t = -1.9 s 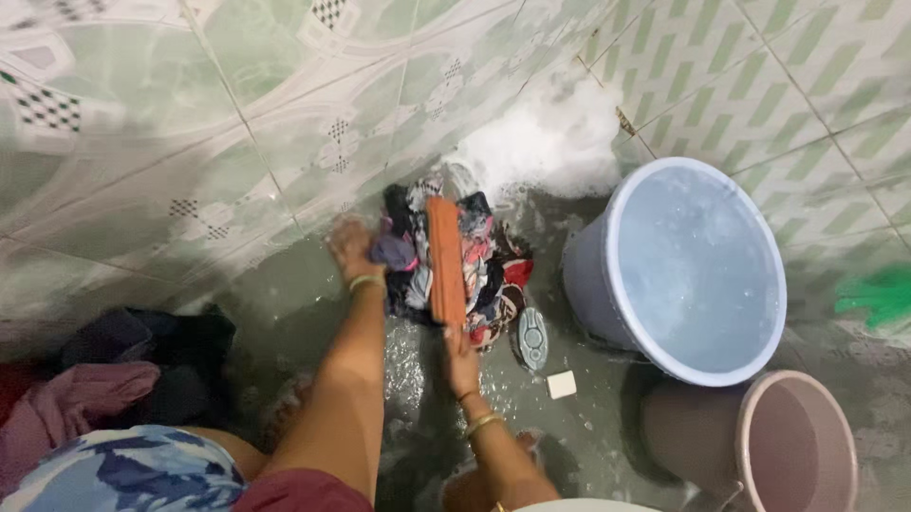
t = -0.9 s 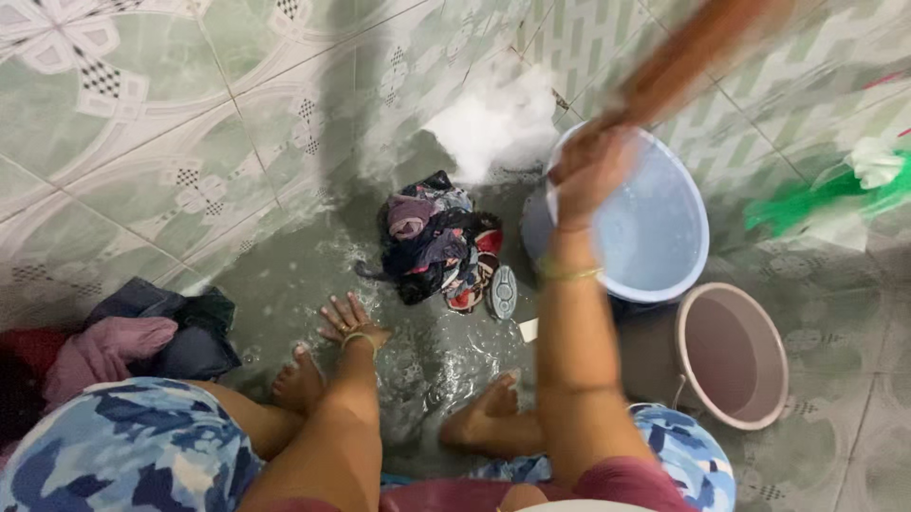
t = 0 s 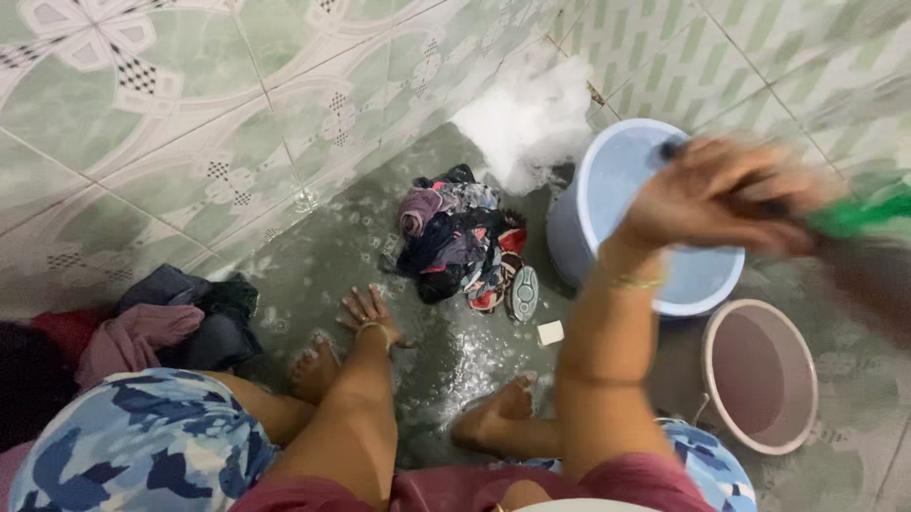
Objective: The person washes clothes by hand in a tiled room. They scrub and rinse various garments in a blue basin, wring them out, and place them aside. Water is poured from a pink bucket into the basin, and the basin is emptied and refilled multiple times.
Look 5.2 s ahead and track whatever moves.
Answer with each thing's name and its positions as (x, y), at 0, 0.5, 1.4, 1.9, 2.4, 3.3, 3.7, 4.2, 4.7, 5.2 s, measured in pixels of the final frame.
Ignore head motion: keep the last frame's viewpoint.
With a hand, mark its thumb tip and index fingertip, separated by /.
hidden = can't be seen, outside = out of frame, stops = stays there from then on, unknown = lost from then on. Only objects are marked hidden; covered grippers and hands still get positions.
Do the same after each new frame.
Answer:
orange wooden washing bat: (861, 270) (725, 67) (873, 196) (492, 239) (755, 335) (673, 441) (646, 429) hidden hidden hidden
grey oval scrub brush: (524, 293) (524, 293) (524, 293) (524, 293) (524, 293) (524, 293) (524, 293) (529, 283) (534, 272) (664, 219)
white soap bar: (549, 331) (549, 331) (549, 331) (549, 331) (549, 331) (549, 331) (549, 331) (542, 309) (535, 285) (643, 216)
left hand: (409, 342)/(369, 285) (408, 341)/(368, 284) (413, 338)/(372, 283) (413, 340)/(372, 280) (416, 307)/(393, 269) (464, 320)/(461, 293) (491, 316)/(489, 285) (509, 320)/(494, 271) (489, 308)/(500, 271) (600, 240)/(611, 194)
right hand: (713, 221)/(692, 175) (648, 145)/(620, 143) (780, 202)/(733, 152) (520, 275)/(520, 293) (721, 427)/(719, 436) (608, 446)/(608, 443) (572, 342)/(569, 329) (512, 357)/(507, 343) (525, 306)/(523, 270) (606, 225)/(621, 195)

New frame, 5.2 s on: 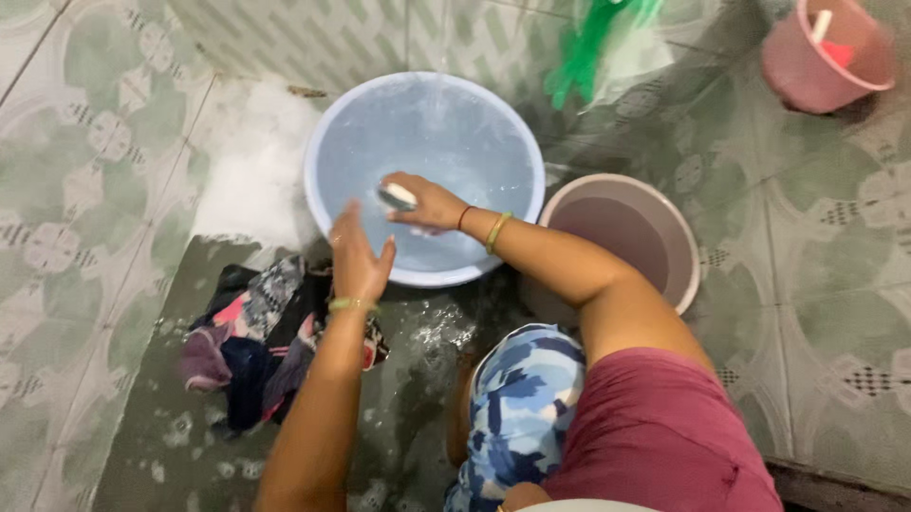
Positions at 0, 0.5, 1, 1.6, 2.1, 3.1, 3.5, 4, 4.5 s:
grey oval scrub brush: (394, 201) (428, 186) hidden hidden hidden hidden hidden hidden hidden
white soap bar: (400, 192) hidden hidden hidden (833, 20) hidden hidden hidden hidden
navy and grey patterned clothes: (268, 334) (268, 334) (268, 334) (268, 334) (268, 334) (273, 339) (308, 370) (297, 362) (379, 189)
mauve garment: (204, 358) (204, 358) (204, 358) (204, 358) (204, 358) (174, 362) (240, 390) hidden hidden
left hand: (391, 238)/(352, 198) (398, 235)/(385, 227) (408, 230)/(395, 228) (407, 229)/(394, 231) (405, 227)/(393, 228) (258, 309)/(189, 308) (340, 379)/(291, 340) (278, 350)/(228, 341) (368, 157)/(282, 103)
right hand: (386, 219)/(378, 178) (419, 210)/(417, 181) outside outside outside (451, 240)/(440, 217) (443, 224)/(443, 208) (431, 225)/(430, 208) (437, 196)/(440, 180)

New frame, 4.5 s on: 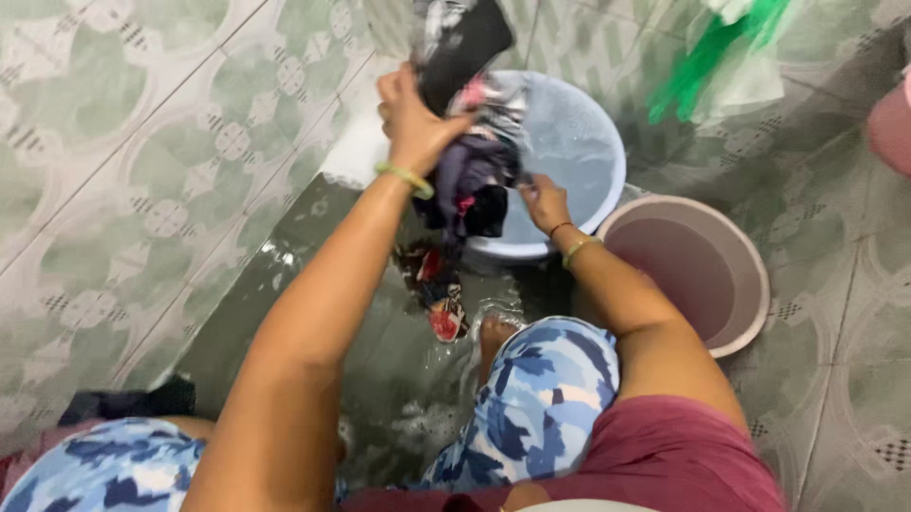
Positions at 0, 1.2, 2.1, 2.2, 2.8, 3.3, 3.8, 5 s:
navy and grey patterned clothes: (467, 135) (497, 199) (522, 165) (521, 177) (510, 176) (515, 201) (516, 180) (518, 188)
left hand: (469, 120)/(412, 63) (487, 191)/(488, 163) (493, 224)/(493, 207) (494, 219)/(495, 204) (489, 154)/(481, 145) (503, 218)/(501, 211) (485, 152)/(474, 143) (500, 222)/(499, 201)
right hand: (526, 184)/(532, 171) (515, 188)/(518, 178) (512, 225)/(503, 203) (512, 225)/(502, 205) (539, 238)/(529, 189) (514, 241)/(514, 220) (544, 220)/(549, 168) (514, 246)/(514, 229)

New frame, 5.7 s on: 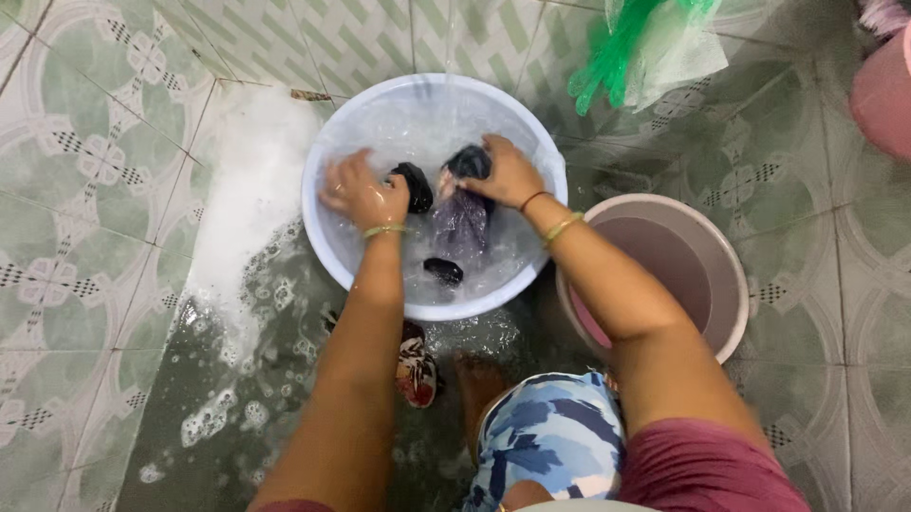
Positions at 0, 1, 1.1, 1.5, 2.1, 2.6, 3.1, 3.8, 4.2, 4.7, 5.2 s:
navy and grey patterned clothes: (458, 206) (441, 207) (443, 211) (441, 222) (63, 354) (128, 431) (192, 494) stops
mauve garment: hidden hidden hidden hidden hidden hidden (369, 229) (421, 209) (174, 245) (165, 460) (165, 460)
black garment: hidden hidden hidden hidden hidden (427, 138) (427, 138) (427, 138) (427, 138) (427, 138) (400, 175)
left hand: (391, 180)/(371, 154) (439, 248)/(424, 220) (432, 260)/(418, 233) (431, 232)/(413, 212) outside (93, 439)/(62, 395) (215, 395)/(205, 356) (171, 434)/(157, 392) (141, 421)/(113, 376) (119, 427)/(87, 391) (167, 422)/(149, 382)
right hand: (468, 190)/(483, 142) (462, 222)/(464, 205) (461, 238)/(458, 228) (469, 194)/(467, 190) (460, 203)/(436, 159) (448, 186)/(430, 145) (434, 248)/(425, 207) (432, 195)/(407, 171) (123, 199)/(63, 166) (168, 343)/(121, 336) (420, 226)/(391, 176)

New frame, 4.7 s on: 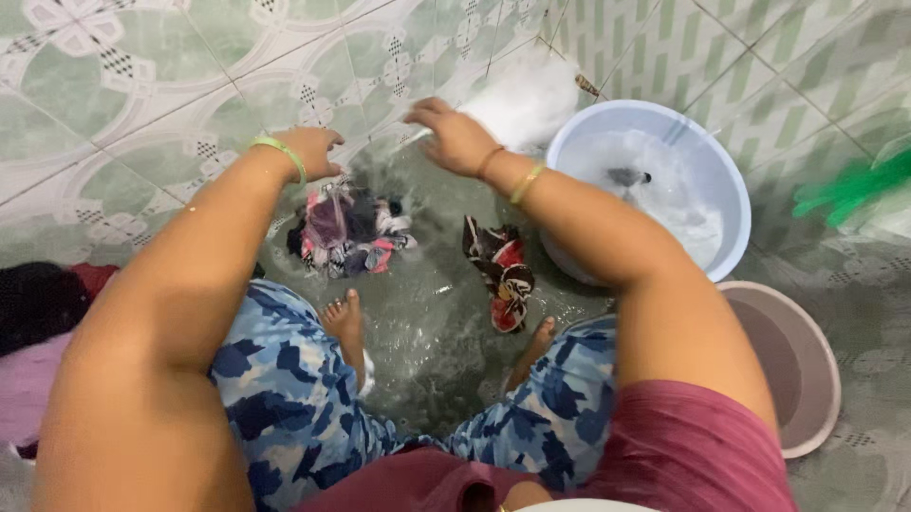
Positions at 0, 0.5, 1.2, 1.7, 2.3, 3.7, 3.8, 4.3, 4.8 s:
brown and red patterned cloth: (500, 273) (500, 273) (500, 273) (500, 273) (500, 273) (504, 295) (504, 293) (619, 188) hidden
black garment: (626, 178) (588, 193) (570, 152) (380, 223) stops
black sock with pink stripes: hidden hidden hidden (625, 171) (573, 211) (397, 214) stops
left hand: (338, 173)/(339, 140) (359, 195)/(366, 167) (363, 193)/(371, 165) (341, 183)/(340, 156) (346, 195)/(347, 170) (483, 322)/(486, 300) (483, 298)/(481, 286) (580, 207)/(593, 198) (571, 245)/(573, 243)
right hand: (426, 147)/(411, 121) (578, 232)/(587, 186) (572, 147)/(579, 120) (566, 167)/(559, 154) (569, 221)/(571, 215) (601, 260)/(610, 246) (598, 260)/(606, 252) (643, 229)/(645, 220) (581, 278)/(579, 277)

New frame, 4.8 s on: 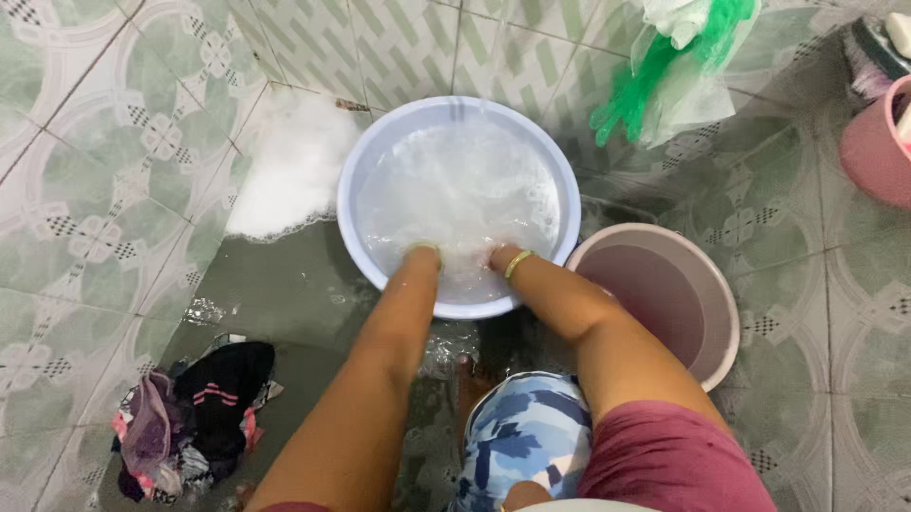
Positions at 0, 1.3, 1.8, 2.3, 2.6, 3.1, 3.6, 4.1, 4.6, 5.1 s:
brown and red patterned cloth: hidden (491, 197) (471, 194) (461, 207) (446, 173) (453, 194) (458, 209) (457, 207) (386, 254) (404, 312)
left hand: (439, 250)/(441, 243) (465, 228)/(462, 208) (445, 228)/(443, 213) (463, 177)/(461, 172) (412, 72)/(403, 59) (437, 256)/(437, 237) (467, 227)/(461, 214) (443, 210)/(444, 189) (337, 254)/(370, 232) (421, 307)/(400, 280)
right hand: (471, 266)/(469, 264) (505, 154)/(505, 144) (481, 274)/(473, 250) (453, 227)/(448, 210) (493, 186)/(489, 176) (461, 243)/(455, 237) (450, 205)/(448, 195) (503, 194)/(505, 147) (396, 260)/(396, 221) (393, 276)/(373, 286)

